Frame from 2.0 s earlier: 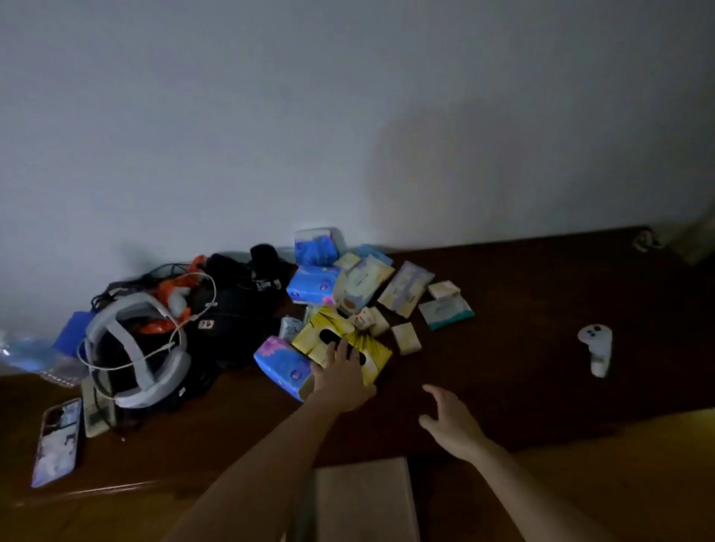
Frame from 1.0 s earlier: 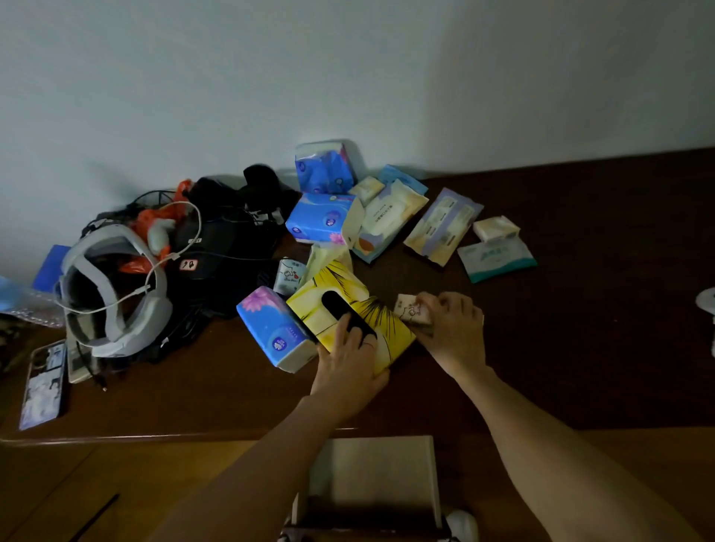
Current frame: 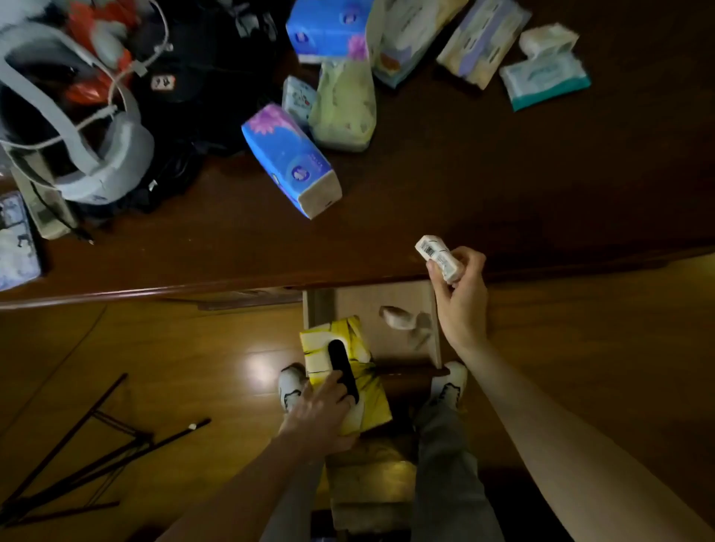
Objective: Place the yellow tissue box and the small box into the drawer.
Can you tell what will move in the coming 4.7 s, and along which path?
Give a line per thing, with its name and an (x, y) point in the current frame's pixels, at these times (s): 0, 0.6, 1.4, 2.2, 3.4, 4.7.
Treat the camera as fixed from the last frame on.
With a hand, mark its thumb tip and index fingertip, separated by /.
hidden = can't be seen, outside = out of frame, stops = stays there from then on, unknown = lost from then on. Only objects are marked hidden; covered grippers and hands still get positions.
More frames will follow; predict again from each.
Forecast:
yellow tissue box: (344, 374) (344, 338) (331, 362) stops
small cream tissue packet with cartoon print: (439, 257) (398, 332) (387, 347) (360, 363) stops
left hand: (350, 444)/(343, 411) (345, 373)/(345, 351) (336, 368)/(330, 368) (340, 351)/(335, 335) stops
right hand: (433, 263)/(453, 252) (400, 331)/(408, 323) (389, 340)/(394, 331) (365, 357)/(363, 351) (392, 339)/(387, 329) (399, 333)/(397, 330)

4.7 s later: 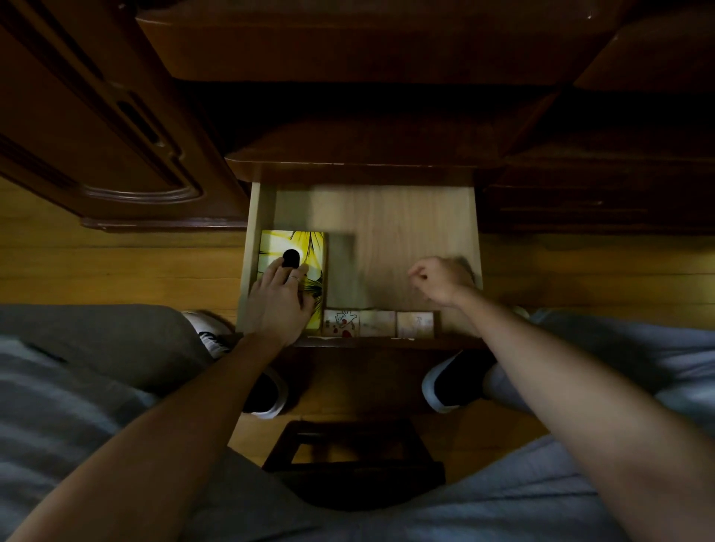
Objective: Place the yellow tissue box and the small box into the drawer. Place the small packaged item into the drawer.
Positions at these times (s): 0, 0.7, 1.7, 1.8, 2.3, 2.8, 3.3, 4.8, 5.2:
small whitish tissue packet: hidden hidden hidden hidden hidden outside hidden (380, 279) (382, 267)
small pale yellow tissue packet: hidden hidden outside outside outside outside hidden (318, 265) (293, 266)
small light blue cartoon tissue packet: hidden hidden outside outside outside outside outside hidden (329, 276)
left hand: (308, 293)/(301, 265) outside outside outside outside outside unknown
right hand: (411, 278)/(407, 276) outside outside outside outside outside unknown

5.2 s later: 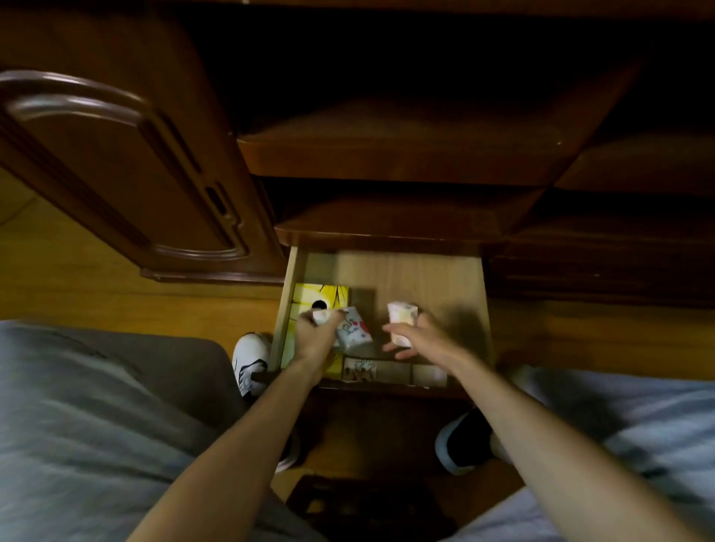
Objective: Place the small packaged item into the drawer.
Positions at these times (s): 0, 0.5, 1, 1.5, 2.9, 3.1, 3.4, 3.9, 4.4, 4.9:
small whitish tissue packet: (402, 322) (364, 332) (365, 348) stops
small pale yellow tissue packet: (325, 317) (299, 323) (316, 316) (348, 316) (379, 321) (418, 319) (427, 348) stops
small light blue cartoon tissue packet: (353, 329) (324, 338) (340, 329) (371, 333) (395, 348) stops
left hand: (345, 314)/(332, 315) (316, 321)/(297, 318) (335, 313)/(316, 310) (365, 314)/(348, 308) (374, 318)/(368, 311) (378, 320)/(374, 311) (370, 336)/(369, 325) (371, 342)/(369, 331) (361, 321)/(364, 305) outside
right hand: (386, 330)/(394, 318) (374, 336)/(369, 318) (360, 315)/(360, 306) (372, 329)/(374, 313) (387, 316)/(389, 302) (425, 310)/(421, 295) (437, 335)/(428, 334) (405, 355)/(396, 337) (417, 323)/(406, 299) outside

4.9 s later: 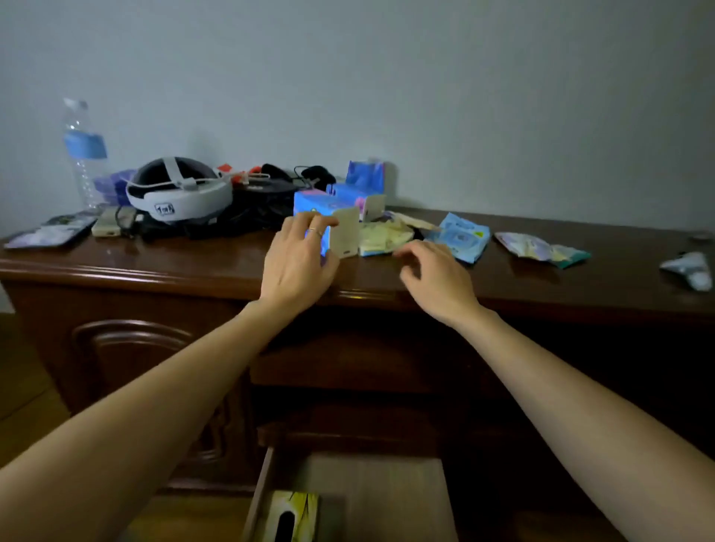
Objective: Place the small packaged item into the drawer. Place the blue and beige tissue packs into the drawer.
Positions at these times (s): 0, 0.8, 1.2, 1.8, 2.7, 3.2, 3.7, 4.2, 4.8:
blue floral tissue pack: (328, 222) (303, 229) (295, 233) (331, 276) (344, 518) (353, 501) (318, 486) (333, 520) outside
soft beige tissue pack: (384, 237) (371, 244) (374, 249) (385, 227) outside (382, 541) (399, 490) (395, 475) (395, 475)
left hand: (328, 253)/(329, 224) (304, 228)/(292, 229) (325, 256)/(301, 215) (348, 288)/(314, 264) (318, 485)/(321, 504) (339, 489)/(330, 511) (307, 485)/(289, 496) (324, 502)/(306, 502) (310, 526)/(305, 507)
right hand: (403, 265)/(395, 251) (367, 263)/(378, 269) (370, 264)/(382, 266) (386, 249)/(380, 254) (413, 478)/(422, 480) (415, 484)/(383, 507) (411, 500)/(421, 499) (367, 487)/(373, 505) outside

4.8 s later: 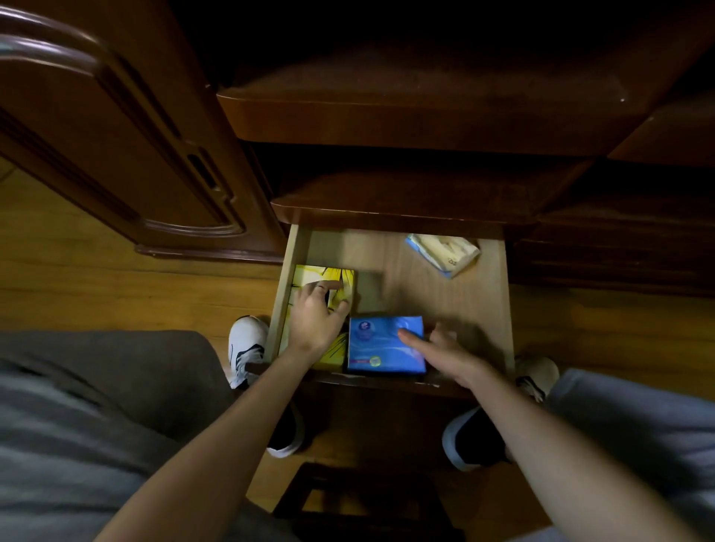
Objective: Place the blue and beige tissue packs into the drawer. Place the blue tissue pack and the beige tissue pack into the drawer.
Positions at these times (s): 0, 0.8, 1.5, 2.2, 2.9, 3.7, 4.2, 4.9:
blue floral tissue pack: outside outside outside outside outside hidden (426, 279) (396, 295)
left hand: (345, 300)/(339, 283) (380, 356)/(386, 310) outside outside outside unknown
right hand: (396, 330)/(415, 331) (445, 317)/(441, 319) outside outside outside unknown

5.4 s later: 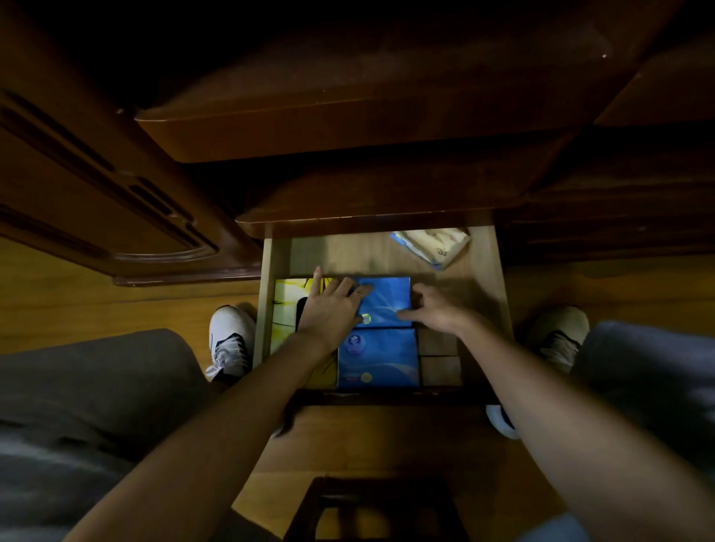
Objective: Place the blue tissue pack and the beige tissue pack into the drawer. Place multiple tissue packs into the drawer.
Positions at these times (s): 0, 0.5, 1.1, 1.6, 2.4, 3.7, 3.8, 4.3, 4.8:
soft beige tissue pack: (431, 246) (419, 245) (428, 283) (443, 346) (455, 364) stops
cream and purple wipes pack: outside outside outside outside outside hidden outside hidden (339, 267)
white and teal wipes pack: outside outside outside outside outside outside outside outside (418, 285)
left hand: (364, 316)/(368, 278) (389, 311)/(377, 279) (390, 332)/(375, 281) (394, 328)/(391, 295) (350, 96)/(364, 81) unknown
right hand: (394, 312)/(397, 295) (431, 268)/(427, 246) (435, 309)/(434, 307) (444, 348)/(436, 342) (523, 127)/(495, 125) unknown

